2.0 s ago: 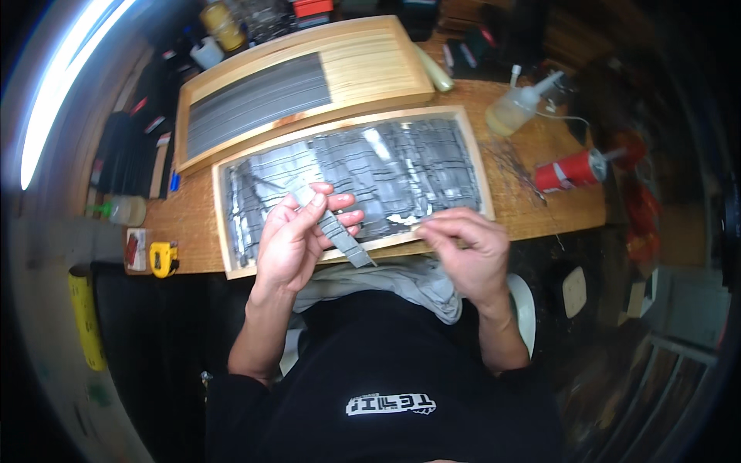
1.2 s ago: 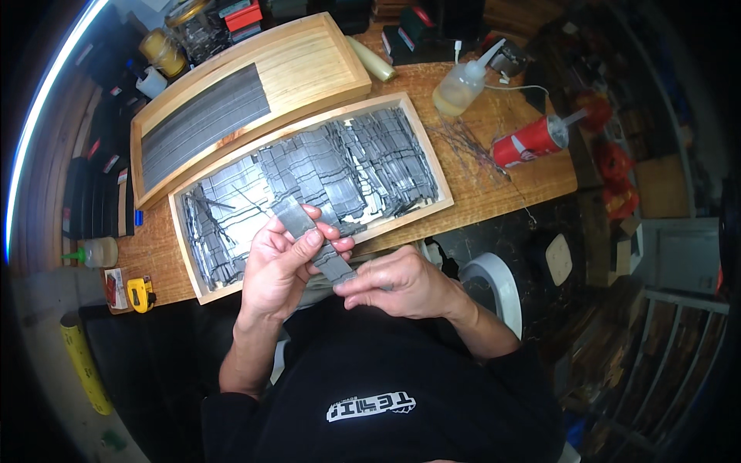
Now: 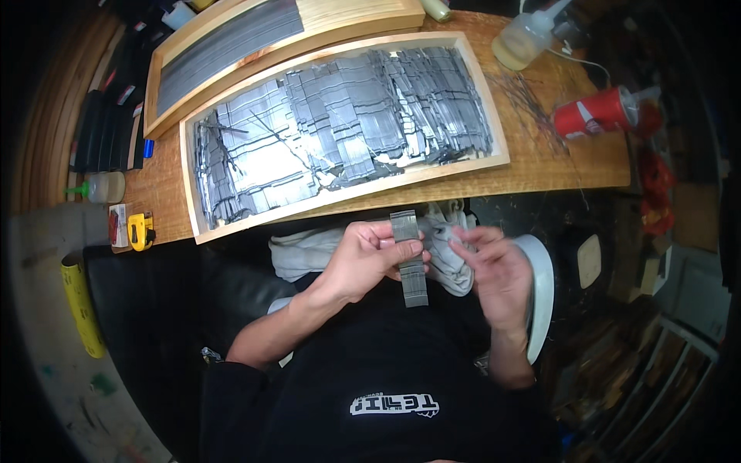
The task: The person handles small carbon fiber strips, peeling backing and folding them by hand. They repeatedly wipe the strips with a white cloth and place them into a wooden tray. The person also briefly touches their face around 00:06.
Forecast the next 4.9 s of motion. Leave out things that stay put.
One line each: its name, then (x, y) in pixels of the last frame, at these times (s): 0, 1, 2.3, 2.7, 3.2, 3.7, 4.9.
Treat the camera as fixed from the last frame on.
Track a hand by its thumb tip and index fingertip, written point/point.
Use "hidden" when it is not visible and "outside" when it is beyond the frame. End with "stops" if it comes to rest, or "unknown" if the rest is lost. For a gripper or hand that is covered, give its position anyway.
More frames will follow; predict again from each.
stack of gray carbon fiber strips: (410, 258) (405, 256) (402, 234) (403, 227) (401, 225) (400, 236) (402, 232)
white cloth: (438, 249) (437, 253) (430, 254) (417, 261) (414, 263) stops
left hand: (419, 245)/(423, 239) (412, 239)/(417, 234) (404, 220)/(406, 220) (413, 226)/(412, 231) (406, 222)/(407, 227) (389, 210)/(393, 208) (397, 212)/(399, 207)
right hand: (473, 270)/(471, 258) (448, 234)/(455, 223) (438, 255)/(439, 254) (415, 247)/(418, 243) (411, 239)/(423, 250) (440, 255)/(426, 241) (420, 256)/(414, 252)

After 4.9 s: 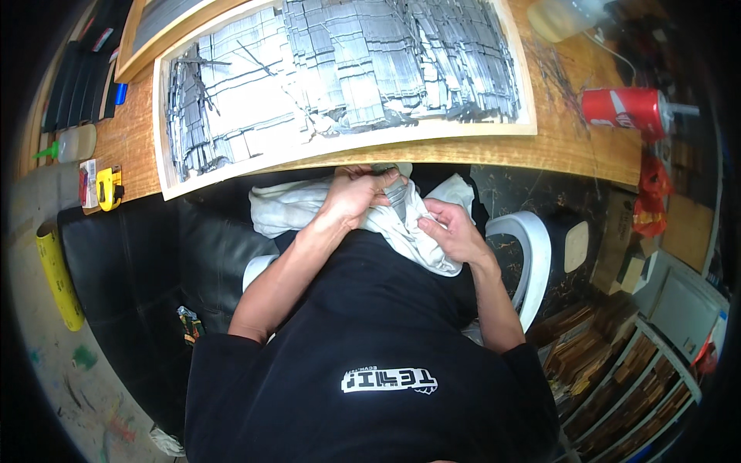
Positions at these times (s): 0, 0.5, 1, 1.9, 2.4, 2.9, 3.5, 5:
stack of gray carbon fiber strips: (397, 191) (397, 186) (390, 195) (380, 199) (364, 203) (376, 204) (409, 217) (407, 235)
white cloth: (405, 229) (405, 227) (412, 223) (414, 209) stops
left hand: (395, 169)/(397, 164) (404, 181)/(410, 180) (386, 165)/(401, 162) (376, 165)/(390, 162) (358, 163)/(374, 161) (365, 164)/(388, 163) (420, 236)/(428, 223) (417, 245)/(422, 246)
right hand: (415, 220)/(408, 215) (404, 222)/(409, 221) (412, 223)/(427, 211) (299, 414)/(342, 411) (397, 264)/(402, 236) (388, 256)/(379, 243) (396, 288)/(396, 275) (415, 191)/(412, 186)

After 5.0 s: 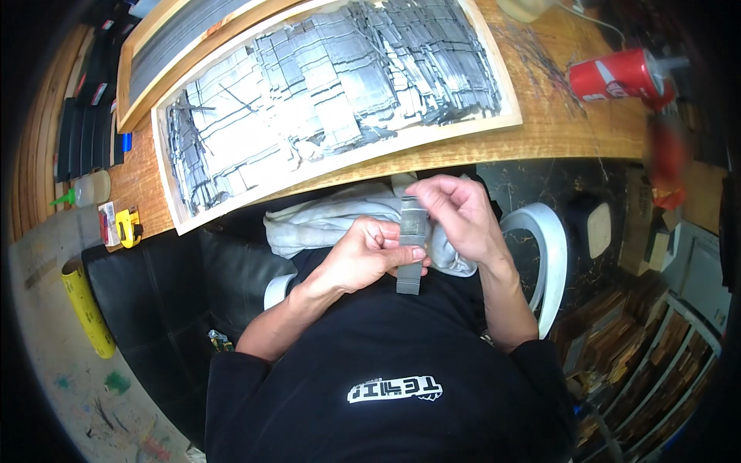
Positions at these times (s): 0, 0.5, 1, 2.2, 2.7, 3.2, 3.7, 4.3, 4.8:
stack of gray carbon fiber strips: (411, 243) (401, 233) (405, 225) (390, 231) (369, 226) (381, 220) (407, 221) (381, 220) (376, 198)
white cloth: (365, 208) (365, 208) (422, 214) (411, 231) (396, 213) (396, 213) (396, 213) (396, 213) (397, 225)
left hand: (422, 252)/(428, 252) (412, 238)/(418, 236) (415, 226)/(414, 227) (401, 233)/(404, 232) (376, 224)/(382, 216) (370, 205)/(392, 208) (405, 204)/(409, 195) (377, 199)/(379, 190) (384, 196)/(385, 190)
right hand: (412, 199)/(410, 195) (427, 184)/(434, 175) (411, 224)/(414, 194) (388, 196)/(390, 187) (414, 263)/(426, 242) (394, 280)/(390, 265) (408, 290)/(402, 271) (440, 208)/(447, 193) (389, 227)/(399, 206)

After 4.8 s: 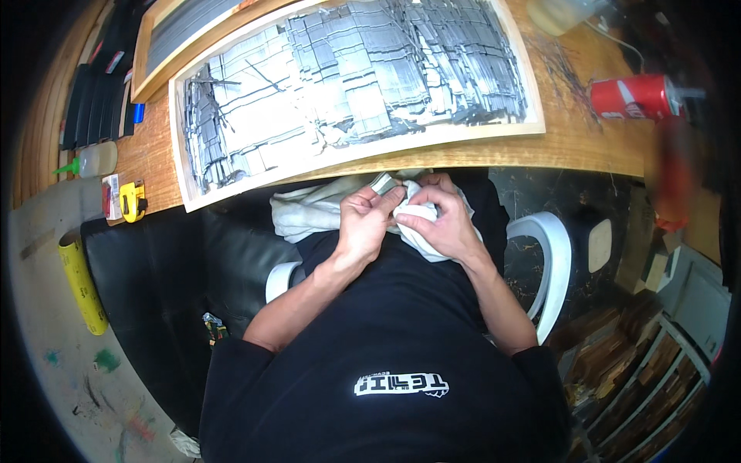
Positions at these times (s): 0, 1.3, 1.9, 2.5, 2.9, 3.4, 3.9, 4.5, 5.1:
stack of gray carbon fiber strips: (390, 192) (383, 212) (424, 218) (460, 181) (461, 231) (410, 223) (376, 233) (372, 234) (384, 230)
white cloth: (415, 220) (422, 218) (357, 199) stops
left hand: (398, 191)/(400, 185) (371, 191)/(374, 190) (430, 204)/(433, 199) (447, 176)/(484, 161) (468, 248)/(470, 241) (414, 211)/(419, 211) (386, 238)/(390, 221) (383, 240)/(389, 228) (391, 239)/(395, 230)
right hand: (400, 222)/(412, 202) (474, 225)/(467, 189) (420, 288)/(418, 274) (464, 199)/(467, 170) (468, 211)/(454, 192) (407, 196)/(402, 190) (377, 240)/(373, 226) (373, 242)/(373, 229) (373, 241)/(381, 215)

